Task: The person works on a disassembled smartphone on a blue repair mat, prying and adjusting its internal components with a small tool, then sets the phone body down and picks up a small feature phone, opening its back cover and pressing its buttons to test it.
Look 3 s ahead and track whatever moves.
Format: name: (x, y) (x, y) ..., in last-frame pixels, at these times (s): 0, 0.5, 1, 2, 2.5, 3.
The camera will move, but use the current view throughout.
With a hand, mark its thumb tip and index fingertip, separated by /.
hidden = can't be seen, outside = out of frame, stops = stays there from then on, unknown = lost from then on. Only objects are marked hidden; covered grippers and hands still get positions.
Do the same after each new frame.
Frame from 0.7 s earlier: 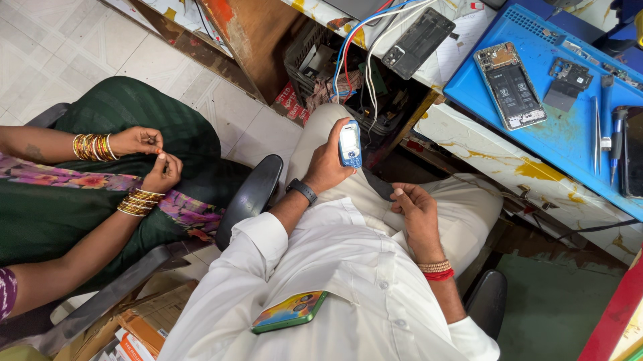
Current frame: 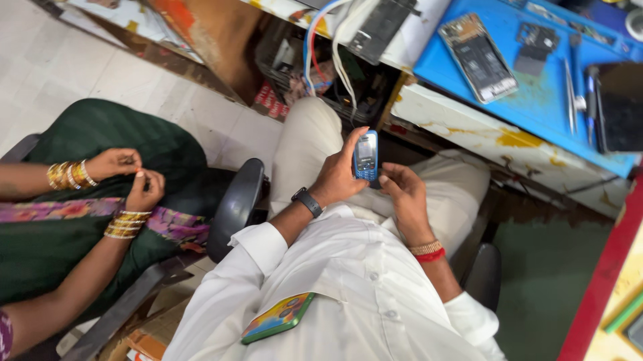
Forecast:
small blue feature phone: (366, 155) (379, 169) (379, 169) (375, 166) stops
left hand: (371, 179)/(367, 119) (381, 192)/(383, 136) (382, 195)/(383, 136) (380, 191)/(377, 133) (377, 187)/(374, 131) (382, 186)/(373, 129)

